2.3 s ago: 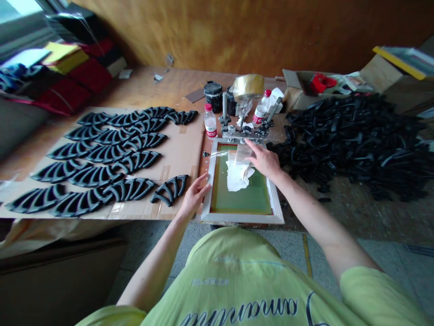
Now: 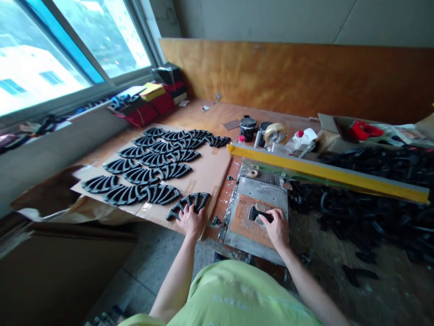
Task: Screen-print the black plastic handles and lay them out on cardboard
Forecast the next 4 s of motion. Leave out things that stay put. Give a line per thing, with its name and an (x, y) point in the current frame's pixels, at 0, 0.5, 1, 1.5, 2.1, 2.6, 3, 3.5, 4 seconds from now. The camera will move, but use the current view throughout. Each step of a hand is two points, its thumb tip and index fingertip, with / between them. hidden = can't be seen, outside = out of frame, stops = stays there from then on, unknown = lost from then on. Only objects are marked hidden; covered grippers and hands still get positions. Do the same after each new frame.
yellow-edged screen printing frame: (305, 174) (305, 174) (305, 174) (305, 174) (302, 170) (264, 217) stops
pale block squeegee: hidden (279, 158) (279, 158) (279, 158) (279, 158) (279, 158) (260, 196) (262, 213) (264, 194)
bunch of black plastic handles: (189, 204) (204, 169) (215, 152) stops
left hand: (202, 208)/(194, 206) (210, 179)/(207, 173) (220, 157)/(218, 154) (220, 170)/(217, 163) (227, 148)/(235, 155) (229, 201)/(231, 199) (231, 217)/(227, 205) (230, 217)/(229, 208) (231, 215)/(227, 203)

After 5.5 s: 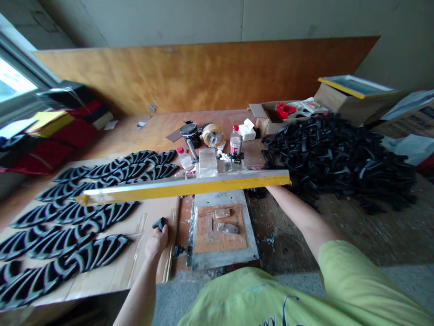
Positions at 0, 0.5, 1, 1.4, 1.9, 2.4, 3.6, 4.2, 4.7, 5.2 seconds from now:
yellow-edged screen printing frame: (197, 184) (197, 184) (197, 184) (197, 184) (197, 184) (197, 184) (214, 227) (217, 224) (217, 224) (219, 172)
pale block squeegee: (207, 162) (207, 162) (207, 162) (207, 162) (207, 162) (207, 162) (207, 162) (211, 242) (212, 229) hidden
black plastic handle: hidden (161, 226) (162, 225) (162, 224) (164, 218) (162, 221) (141, 239) stops
black plastic handle: hidden hidden hidden hidden (303, 198) (219, 219) hidden hidden hidden (223, 222)

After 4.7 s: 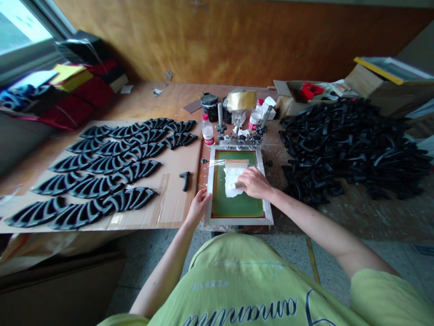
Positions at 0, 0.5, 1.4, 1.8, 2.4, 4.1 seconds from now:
yellow-edged screen printing frame: (238, 185) (253, 133) (261, 127) (261, 127) (242, 183) (256, 134)
pale block squeegee: (241, 181) hidden hidden hidden (238, 151) (238, 151)
black plastic handle: hidden (241, 186) (174, 185) (175, 184) (179, 182) (179, 182)
black plastic handle: hidden hidden (299, 184) (241, 184) hidden (169, 187)
left hand: (211, 193)/(210, 190) (185, 135)/(202, 136) (181, 188)/(182, 193) unknown
right hand: (237, 186)/(236, 186) (255, 173)/(259, 172) (297, 188)/(298, 181) (247, 185)/(241, 182) unknown

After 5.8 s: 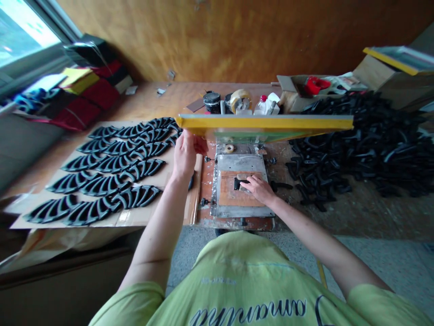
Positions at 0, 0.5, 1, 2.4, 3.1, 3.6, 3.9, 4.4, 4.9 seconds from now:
yellow-edged screen printing frame: (260, 128) (243, 182) (251, 158) (240, 182) (240, 182) (259, 139) (257, 117) (276, 120) (276, 120)
pale block squeegee: (242, 148) (242, 148) (242, 148) (240, 171) (242, 180) (240, 123) stops
black plastic handle: (241, 184) (241, 184) (240, 185) hidden hidden (244, 184) (243, 183) (196, 191) (170, 191)
left hand: (186, 126)/(206, 132) (215, 191)/(213, 185) (193, 149)/(207, 151) (215, 191)/(212, 185) (214, 192)/(213, 187) (191, 137)/(205, 138) (197, 140)/(209, 140) (200, 190)/(202, 197) (179, 191)/(181, 198)
right hand: (248, 187)/(240, 185) (266, 155)/(262, 147) (233, 199)/(231, 184) (244, 175)/(243, 175) (242, 184)/(237, 181) (266, 159)/(269, 160) (247, 184)/(250, 183) (262, 183)/(256, 179) (285, 183)/(283, 179)

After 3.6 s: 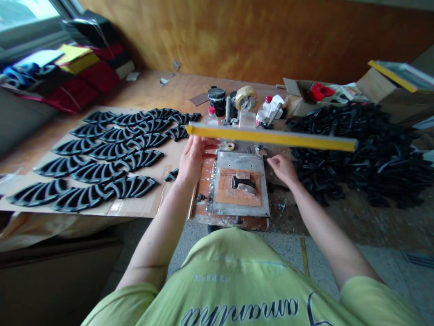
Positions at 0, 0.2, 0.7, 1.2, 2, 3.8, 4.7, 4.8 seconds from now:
yellow-edged screen printing frame: (264, 139) (264, 117) (281, 121) (281, 121) (251, 166) hidden (274, 119) (274, 119)
black plastic handle: (243, 183) (242, 182) (195, 186) (168, 183) stops
black plastic handle: (278, 187) (278, 187) (278, 187) (280, 182) hidden (243, 182) (227, 188) (226, 189)
left hand: (197, 130)/(210, 132) (203, 134)/(213, 135) (198, 185)/(200, 192) (176, 184)/(178, 191) (198, 149)/(211, 153) unknown
right hand: (268, 160)/(269, 161) (246, 183)/(249, 182) (261, 183)/(255, 179) (283, 185)/(281, 181) (263, 174)/(259, 172) (265, 163)/(266, 165) (234, 192)/(234, 196) (235, 193)/(234, 197)

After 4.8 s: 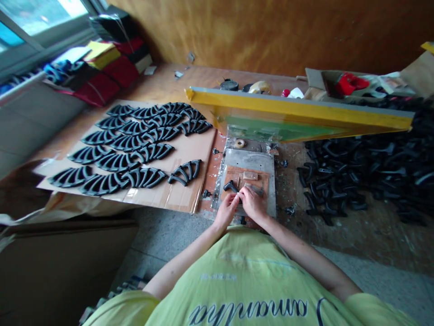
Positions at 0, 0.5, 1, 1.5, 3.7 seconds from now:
yellow-edged screen printing frame: (281, 116) (281, 116) (281, 116) (281, 116) (252, 179)
black plastic handle: (197, 168) (197, 168) (197, 168) (197, 166) (202, 143)
black plastic handle: (191, 170) (191, 170) (191, 170) (190, 168) (196, 142)
black plastic handle: (185, 173) (185, 173) (185, 173) (183, 171) (190, 142)
black plastic handle: (177, 178) (177, 178) (177, 178) (175, 177) (184, 142)
black plastic handle: (232, 187) (207, 185) (171, 186) (170, 185) (177, 143)
left hand: (239, 195)/(240, 196) (218, 192)/(217, 189) (180, 186)/(179, 185) (199, 174)/(189, 174) (210, 163)/(218, 167)
right hand: (240, 193)/(239, 196) (275, 176)/(273, 174) (298, 178)/(299, 176) (298, 180)/(296, 177) (290, 167)/(284, 165)

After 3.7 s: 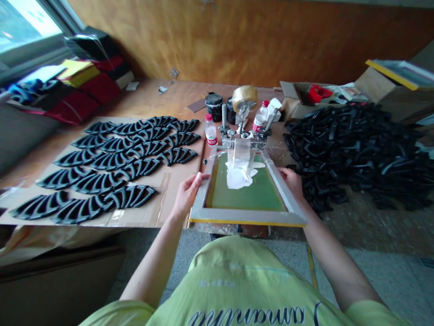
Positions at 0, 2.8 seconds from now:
yellow-edged screen printing frame: (244, 186) (261, 130)
left hand: (201, 175)/(209, 177) (191, 179)/(184, 184)
right hand: (278, 170)/(272, 168) (294, 181)/(290, 182)

